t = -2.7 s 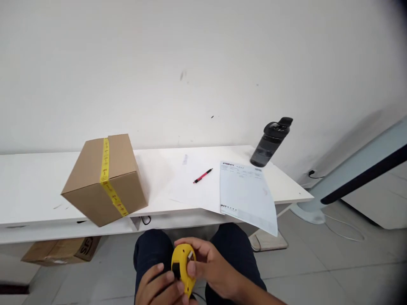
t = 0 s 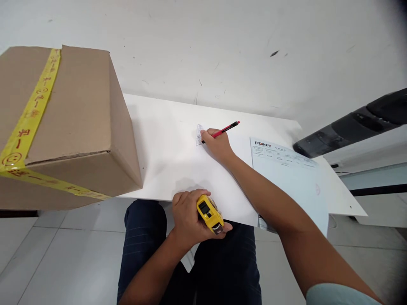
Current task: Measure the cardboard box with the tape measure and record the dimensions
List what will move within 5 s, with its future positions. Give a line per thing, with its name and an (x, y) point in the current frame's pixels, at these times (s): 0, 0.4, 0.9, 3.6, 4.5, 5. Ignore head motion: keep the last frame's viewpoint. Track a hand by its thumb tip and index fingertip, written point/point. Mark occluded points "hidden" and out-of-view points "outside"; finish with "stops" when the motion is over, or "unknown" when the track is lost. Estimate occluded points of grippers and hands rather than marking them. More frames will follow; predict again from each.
yellow tape measure: (210, 214) (210, 214) (210, 214) (203, 231) (169, 132) (126, 124)
red and black pen: (221, 132) (221, 131) (222, 131) (196, 151) stops
left hand: (229, 222)/(207, 193) (232, 222)/(208, 194) (232, 223)/(208, 194) (227, 247)/(215, 207) unknown
right hand: (203, 133)/(210, 143) (203, 133)/(211, 142) (205, 132)/(211, 143) (356, 225)/(293, 187) (142, 164)/(173, 106) (109, 146)/(124, 98)

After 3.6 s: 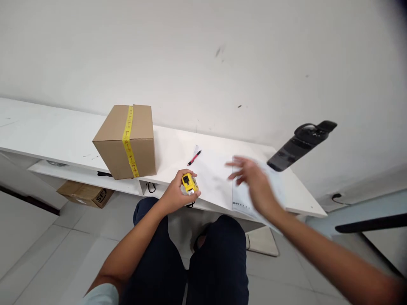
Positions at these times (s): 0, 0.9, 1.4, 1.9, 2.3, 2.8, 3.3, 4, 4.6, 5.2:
yellow tape measure: (188, 184) (175, 129) (163, 129) (169, 134) (184, 217) (196, 238) (198, 235) (196, 232) (189, 178) (212, 122)
cardboard box with yellow tape: (127, 141) (127, 141) (127, 141) (127, 141) (127, 141) (130, 134) (154, 139) (163, 142) stops
left hand: (199, 192)/(195, 173) (70, 139)/(72, 133) (104, 152)/(102, 137) (99, 153)/(99, 147) (173, 231)/(166, 231) (163, 137)/(150, 126) (145, 157)/(155, 138) (132, 144)/(142, 133) (152, 189)/(166, 181) (113, 150)/(118, 131)
right hand: (238, 165)/(229, 161) (167, 136)/(177, 124) (156, 135)/(162, 123) (160, 143)/(170, 129) (182, 225)/(181, 213) (195, 244)/(193, 236) (196, 239)/(194, 231) (195, 238)/(194, 229) (186, 195)/(188, 165) (211, 127)/(213, 117)

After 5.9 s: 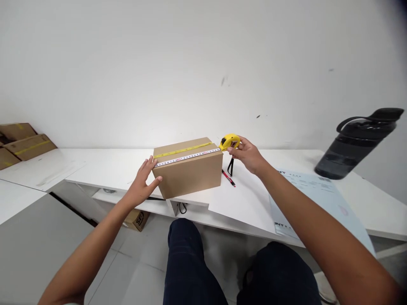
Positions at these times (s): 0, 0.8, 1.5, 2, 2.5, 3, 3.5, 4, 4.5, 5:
yellow tape measure: (230, 142) (232, 227) (258, 276) (276, 278) (237, 258) (196, 232) (215, 168) (203, 169) (199, 167) (164, 203)
cardboard box with yellow tape: (188, 167) (188, 167) (190, 163) (169, 150) (173, 174) (170, 172) stops
left hand: (161, 177)/(158, 159) (199, 237)/(204, 248) (180, 168)/(178, 145) (160, 143)/(155, 154) (157, 164)/(152, 153) (167, 242)/(177, 237) (130, 174)/(133, 171) (143, 183)/(147, 171) (145, 182)/(145, 172) (138, 208)/(138, 204)
right hand: (228, 149)/(230, 137) (234, 247)/(238, 218) (260, 285)/(254, 274) (275, 285)/(268, 275) (235, 266)/(237, 253) (191, 251)/(198, 231) (214, 174)/(217, 157) (204, 175)/(203, 158) (198, 175)/(200, 157) (171, 212)/(173, 191)

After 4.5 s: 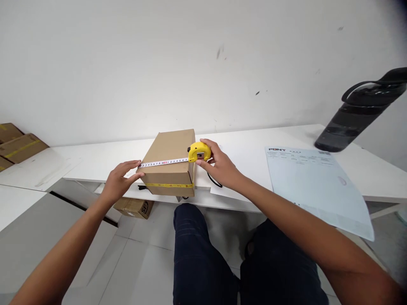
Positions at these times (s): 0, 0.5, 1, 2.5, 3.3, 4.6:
yellow tape measure: (199, 152) (166, 191) (221, 230) (216, 220) (219, 216) (203, 204)
red and black pen: (229, 156) (229, 156) (229, 156) (230, 148) stops
left hand: (145, 173)/(143, 163) (141, 199)/(140, 196) (226, 226)/(225, 221) (219, 208)/(219, 215) (217, 209)/(223, 211) (202, 197)/(209, 198)
right hand: (198, 161)/(199, 141) (175, 199)/(174, 178) (236, 237)/(225, 224) (221, 148)/(228, 154) (223, 148)/(230, 153) (227, 147)/(234, 151)

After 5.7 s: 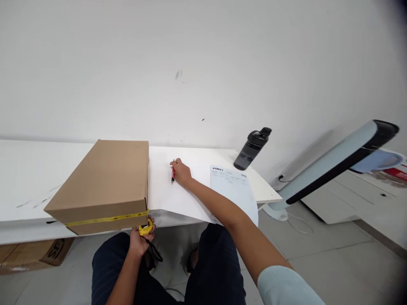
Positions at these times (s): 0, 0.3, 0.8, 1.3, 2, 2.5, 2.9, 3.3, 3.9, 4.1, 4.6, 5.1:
yellow tape measure: (146, 227) (152, 230) (192, 282) (224, 240) (207, 185) (181, 184) (175, 178) (162, 179) (160, 180) (160, 181) (142, 261) (136, 144)
left hand: (144, 221)/(149, 216) (149, 222)/(153, 221) (191, 289)/(195, 276) outside (18, 191)/(5, 198) (51, 183)/(44, 195) (35, 206)/(37, 180) (46, 202)/(60, 193) (48, 228)/(54, 211) (42, 225)/(46, 219) outside (83, 243)/(97, 244)
right hand: (173, 169)/(171, 168) (181, 170)/(176, 167) (199, 299)/(184, 273) (216, 244)/(214, 226) (201, 177)/(203, 186) (180, 174)/(178, 185) (174, 187)/(172, 173) (162, 190)/(158, 174) (161, 190)/(158, 178) (163, 191)/(158, 178) (161, 293)/(129, 225) (131, 153)/(142, 130)

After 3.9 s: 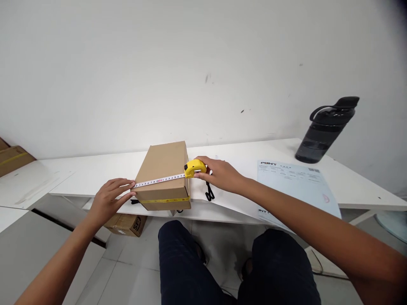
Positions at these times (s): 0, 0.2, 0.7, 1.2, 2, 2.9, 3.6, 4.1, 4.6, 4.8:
yellow tape measure: (195, 168) (194, 168) (180, 213) (174, 141) (168, 138) (222, 132) (246, 242) (243, 245) (237, 249) (229, 250)
cardboard box with yellow tape: (163, 176) (163, 176) (163, 176) (163, 176) (163, 176) (163, 176) (163, 176) (162, 172) (145, 169) (147, 169)
left hand: (135, 192)/(137, 185) (133, 190)/(134, 188) (160, 235)/(175, 236) (150, 198)/(156, 198) (164, 187)/(166, 187) (115, 204)/(117, 206) (241, 285)/(232, 241) (179, 180)/(168, 164) (123, 167)/(127, 171) (129, 172)/(122, 168)
right hand: (195, 174)/(193, 166) (195, 174)/(192, 165) (187, 223)/(172, 191) (172, 148)/(179, 131) (173, 144)/(172, 132) unknown

